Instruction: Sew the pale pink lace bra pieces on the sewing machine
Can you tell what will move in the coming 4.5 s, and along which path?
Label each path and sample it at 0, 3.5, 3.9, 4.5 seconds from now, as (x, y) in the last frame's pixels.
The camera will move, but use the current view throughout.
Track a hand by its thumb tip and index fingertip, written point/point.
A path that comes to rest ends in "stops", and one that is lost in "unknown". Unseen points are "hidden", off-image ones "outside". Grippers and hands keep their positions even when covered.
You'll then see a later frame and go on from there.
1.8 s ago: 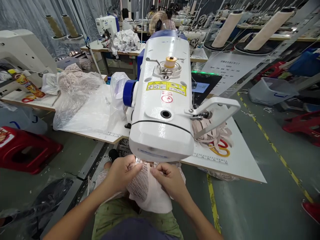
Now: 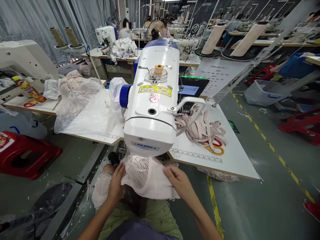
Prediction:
pale pink lace bra: (146, 177) (172, 175) stops
pale pink lace bra: (102, 187) (155, 225) (147, 206) (145, 173)
left hand: (121, 181)/(126, 165) (140, 198)/(136, 203) (145, 180)/(142, 188) (140, 162)/(132, 167)

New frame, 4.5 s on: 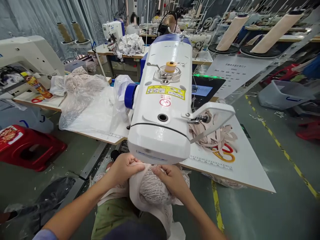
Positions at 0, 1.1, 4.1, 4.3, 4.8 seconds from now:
pale pink lace bra: (151, 191) (151, 188) (149, 178) (153, 180) (154, 217)
left hand: (143, 166)/(134, 171) (136, 156)/(133, 159) unknown
right hand: (153, 168)/(157, 178) (156, 196)/(150, 194) (167, 176)/(160, 170) (173, 172)/(169, 169) (151, 200)/(148, 203)

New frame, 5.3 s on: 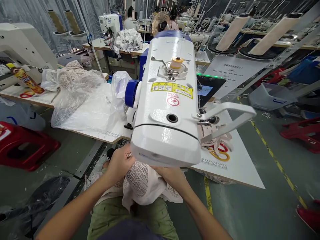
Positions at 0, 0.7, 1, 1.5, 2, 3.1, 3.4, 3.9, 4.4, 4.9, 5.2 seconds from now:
pale pink lace bra: (146, 185) (148, 183) (152, 185) (153, 186) (174, 193) (176, 183) stops
pale pink lace bra: (102, 187) (102, 187) (102, 187) (102, 187) (102, 187) (97, 198) outside outside (156, 237) (152, 191) (153, 189)
left hand: (132, 155)/(136, 156) (128, 154)/(129, 149) (130, 182)/(126, 162) (123, 192)/(126, 179) (133, 174)/(143, 170) (109, 205)/(107, 216) (124, 208)/(124, 210) (153, 213)/(144, 219) (148, 177)/(133, 184) (137, 158)/(134, 161) (135, 156)/(131, 159)
right hand: (149, 161)/(149, 153) (152, 164)/(156, 163) (158, 168)/(162, 170) (163, 174)/(166, 182) (218, 195)/(230, 211) (139, 205)/(142, 183) outside (165, 235)/(162, 197) (154, 184)/(149, 174) (153, 163)/(151, 157) (153, 161)/(152, 154)

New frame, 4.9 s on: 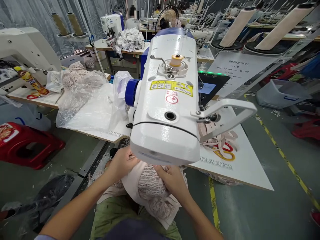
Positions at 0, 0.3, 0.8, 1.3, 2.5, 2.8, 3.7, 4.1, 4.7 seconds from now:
pale pink lace bra: (150, 189) (152, 187) (147, 190) (151, 196) (150, 181) (151, 180) (147, 176) (154, 182) (147, 201)
left hand: (138, 157)/(136, 160) (137, 155)/(133, 158) (135, 152)/(132, 157) (133, 153)/(134, 156) (141, 159)/(137, 160) (137, 151)/(132, 155) (136, 148)/(128, 151) unknown
right hand: (154, 162)/(152, 157) (154, 160)/(153, 153) (152, 190)/(144, 171) (164, 194)/(156, 197) (153, 167)/(153, 171) (153, 163)/(148, 156) (167, 169)/(154, 162) (175, 172)/(170, 167) (155, 206)/(151, 213)

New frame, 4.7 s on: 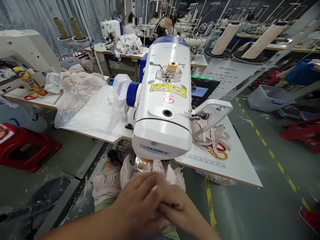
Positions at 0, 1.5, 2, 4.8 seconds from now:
pale pink lace bra: (147, 190) (149, 177) (150, 179) (176, 178)
pale pink lace bra: (106, 186) (106, 186) (106, 186) (154, 209)
left hand: (160, 213)/(163, 193) (130, 153)/(133, 150) (140, 193)/(129, 168) (156, 207)/(149, 217)
right hand: (155, 200)/(151, 207) (149, 161)/(152, 167) (157, 162)/(165, 174) (159, 224)/(154, 188)

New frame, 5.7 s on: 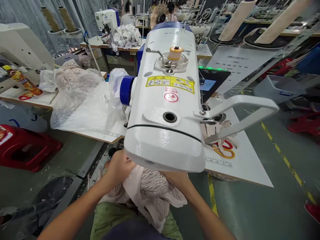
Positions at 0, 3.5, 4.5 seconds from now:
pale pink lace bra: (151, 190) (146, 179) hidden
left hand: (135, 158)/(131, 166) (137, 149)/(130, 152) unknown
right hand: (153, 160)/(153, 162) (165, 178)/(159, 169) unknown

